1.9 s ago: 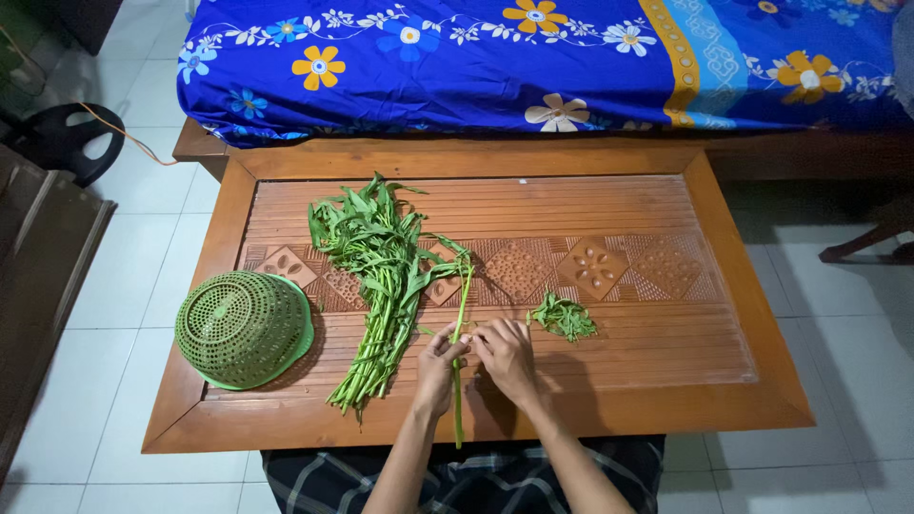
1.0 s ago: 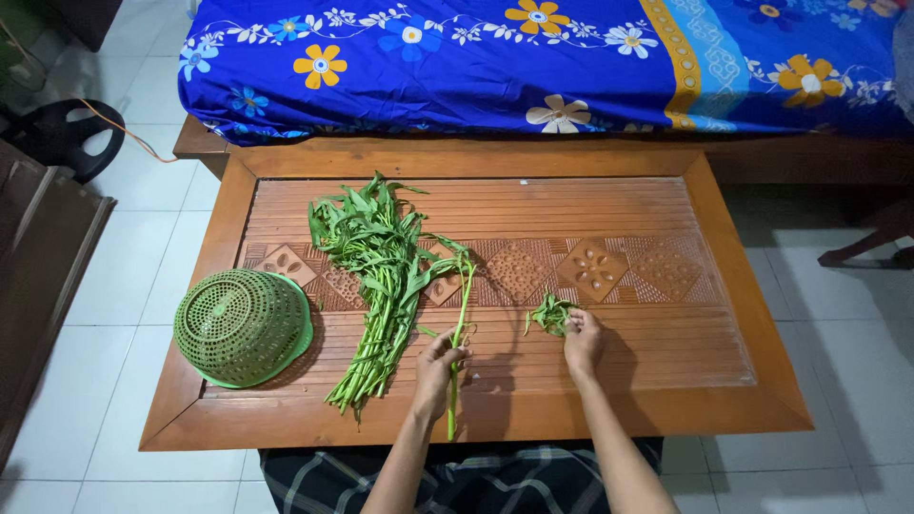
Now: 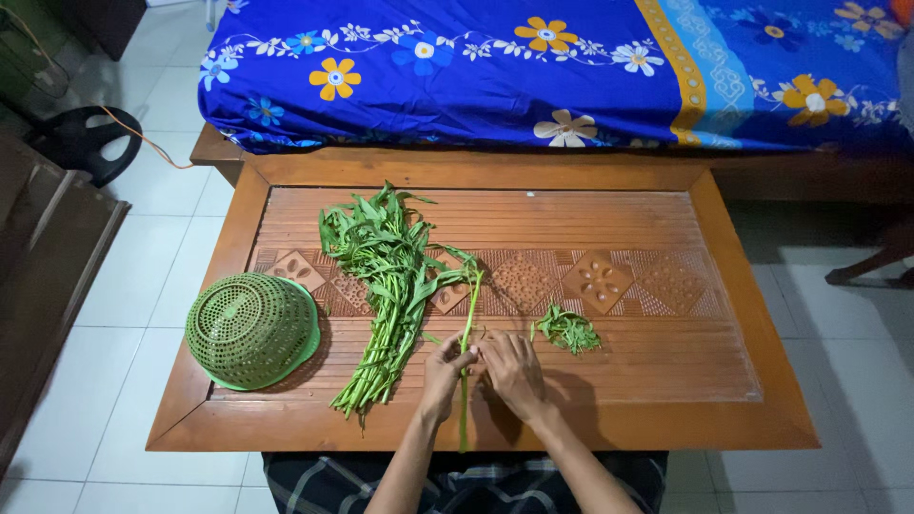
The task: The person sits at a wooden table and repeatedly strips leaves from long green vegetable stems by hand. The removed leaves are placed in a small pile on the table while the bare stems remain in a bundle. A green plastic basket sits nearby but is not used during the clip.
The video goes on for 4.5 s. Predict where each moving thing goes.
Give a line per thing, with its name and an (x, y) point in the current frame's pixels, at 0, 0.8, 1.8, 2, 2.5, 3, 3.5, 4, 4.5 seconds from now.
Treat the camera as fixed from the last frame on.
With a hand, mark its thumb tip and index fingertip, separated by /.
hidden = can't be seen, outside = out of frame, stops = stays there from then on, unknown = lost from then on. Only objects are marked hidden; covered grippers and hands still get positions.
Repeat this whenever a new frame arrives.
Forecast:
left hand: (474, 351)/(471, 330) (471, 351)/(474, 355) (472, 349)/(474, 351) (470, 350)/(472, 349) (465, 349)/(463, 349) (470, 349)/(470, 351) stops
right hand: (487, 356)/(481, 341) (482, 355)/(480, 343) (518, 335)/(514, 330) (556, 328)/(554, 324) (575, 341)/(578, 337) (535, 333)/(534, 322) (482, 357)/(475, 342) (478, 351)/(477, 343) (473, 353)/(476, 345)

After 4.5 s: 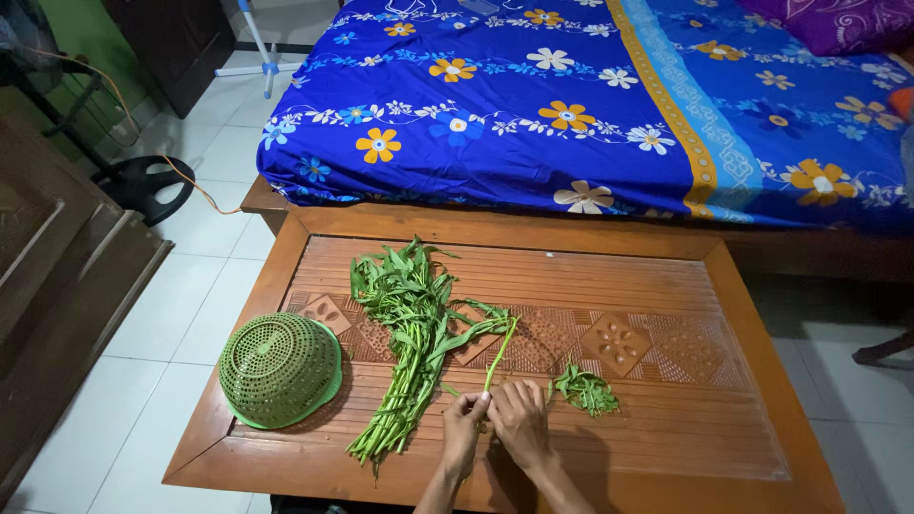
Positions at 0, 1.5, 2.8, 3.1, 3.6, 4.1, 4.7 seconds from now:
long green vegetable stem: (484, 395) (476, 392) (488, 392) (459, 386) (461, 410) stops
left hand: (485, 396)/(489, 398) (476, 393)/(482, 398) (488, 399)/(492, 397) (464, 389)/(465, 381) (493, 405)/(507, 385) (500, 412)/(498, 403) (498, 401)/(494, 395)
right hand: (490, 401)/(494, 393) (597, 405)/(597, 395) (514, 362)/(520, 353) (509, 379)/(507, 382) (509, 403)/(501, 394) (508, 415)/(508, 408) (505, 401)/(505, 400)

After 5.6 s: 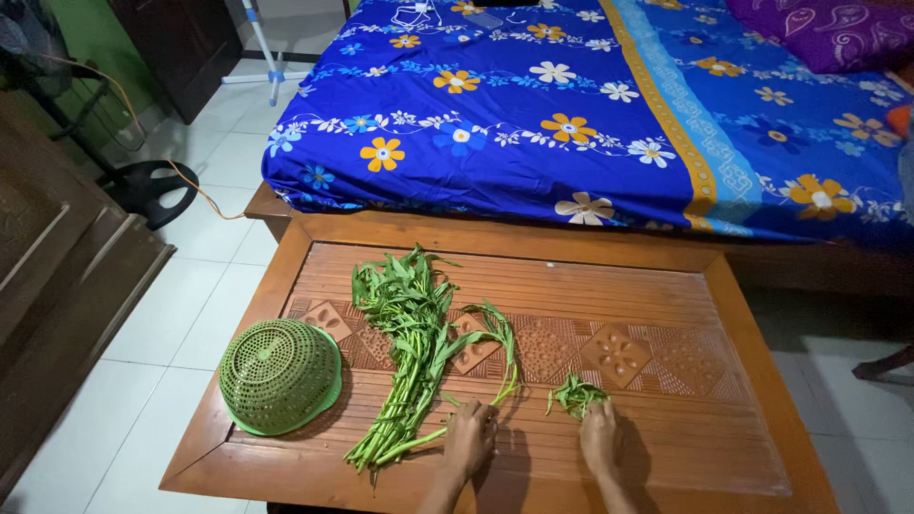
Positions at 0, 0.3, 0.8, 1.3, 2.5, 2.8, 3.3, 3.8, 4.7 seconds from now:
long green vegetable stem: (454, 425) (455, 428) (455, 433) (457, 437) (467, 429) (469, 425) (472, 420) (473, 412) (483, 412)
left hand: (492, 423)/(493, 413) (493, 422)/(494, 414) (493, 426)/(496, 416) (490, 431)/(494, 417) (488, 407)/(492, 410) (492, 405)/(489, 407) (491, 401)/(493, 406) (485, 401)/(484, 412) (493, 401)/(495, 407)
right hand: (591, 406)/(588, 400) (580, 412)/(579, 397) (505, 428)/(500, 411) (508, 425)/(511, 420) (500, 419)/(501, 411) (499, 414)/(503, 409) (498, 408)/(496, 411) (547, 404)/(546, 402) (504, 413)/(501, 397)

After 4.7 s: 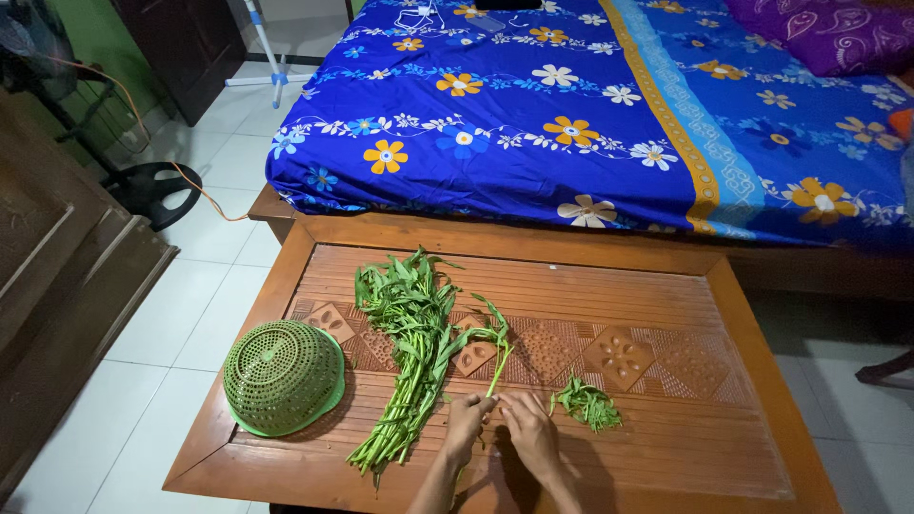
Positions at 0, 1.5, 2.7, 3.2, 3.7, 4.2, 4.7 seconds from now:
long green vegetable stem: (483, 410) (481, 417) (482, 425) (469, 417) (449, 414) (390, 414) (390, 414)
left hand: (493, 399)/(496, 405) (484, 394)/(492, 393) (489, 404)/(495, 395) (495, 403)/(499, 391) (475, 433)/(477, 412) (486, 443)/(491, 421) (501, 432)/(504, 409)
right hand: (504, 410)/(502, 394) (497, 400)/(498, 389) (523, 388)/(518, 389) (584, 416)/(587, 412) (532, 379)/(526, 379) (497, 425)/(498, 428) (513, 423)/(514, 425)

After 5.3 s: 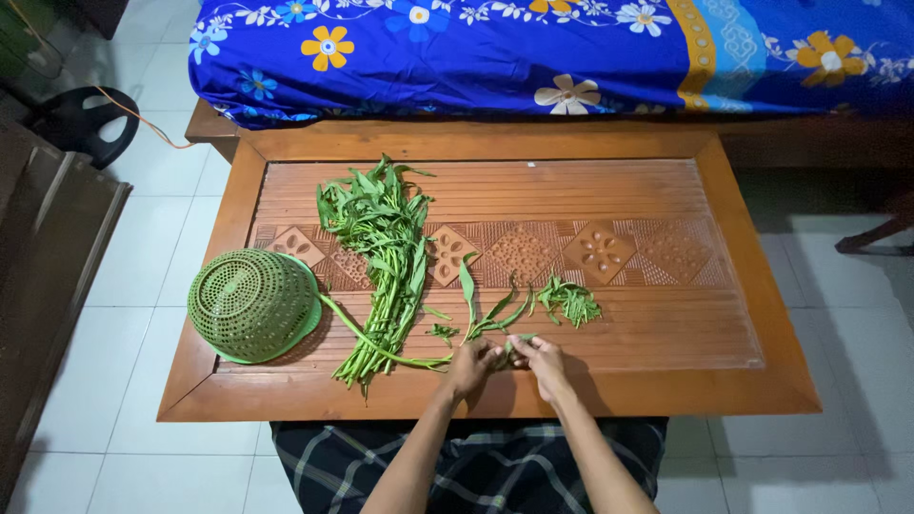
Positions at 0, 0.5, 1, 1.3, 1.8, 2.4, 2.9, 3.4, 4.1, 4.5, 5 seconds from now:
single green leaf: (506, 347) (501, 346) (491, 348) (490, 352) (495, 350) (481, 351) (474, 366) (473, 368) (486, 357) (487, 354) (487, 365)
left hand: (499, 349)/(500, 350) (497, 345)/(502, 349) (492, 347)/(498, 348) (493, 350)/(497, 355) (487, 349)/(491, 352) (478, 347)/(487, 344) (477, 351)/(487, 348) (477, 354)/(488, 352) (489, 355)/(490, 363) (487, 356)/(487, 361) (484, 363)/(495, 365)
right hand: (514, 339)/(510, 343) (509, 342)/(503, 338) (501, 347)/(497, 346) (500, 348)/(497, 350) (510, 339)/(507, 338) (492, 350)/(491, 348) (485, 355)/(487, 350) (484, 350)/(488, 340) (493, 354)/(490, 354) (496, 349)/(500, 350) (577, 301)/(575, 314)

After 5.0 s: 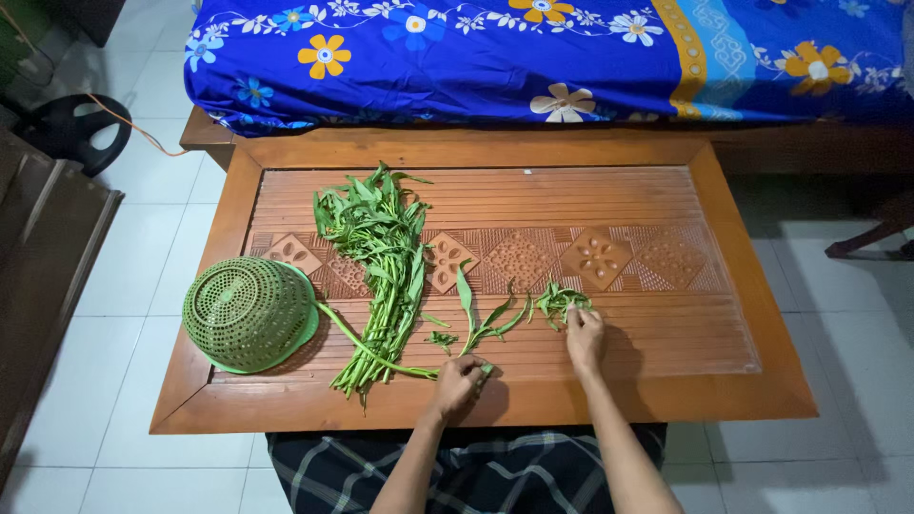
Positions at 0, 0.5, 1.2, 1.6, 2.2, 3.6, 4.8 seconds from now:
leafy green sprig: (483, 318) (483, 318) (483, 318) (483, 318) (483, 318) (472, 295) (470, 296)
left hand: (483, 369)/(493, 371) (488, 369)/(495, 364) (495, 365)/(496, 371) (495, 358)/(495, 363) (492, 356)/(491, 358) (484, 315)/(484, 298) (487, 319)/(488, 320)
right hand: (573, 306)/(571, 319) (556, 316)/(560, 306) (495, 358)/(494, 358) (500, 358)/(496, 357) (497, 355)/(501, 355) (527, 307)/(527, 299) (490, 316)/(491, 320)

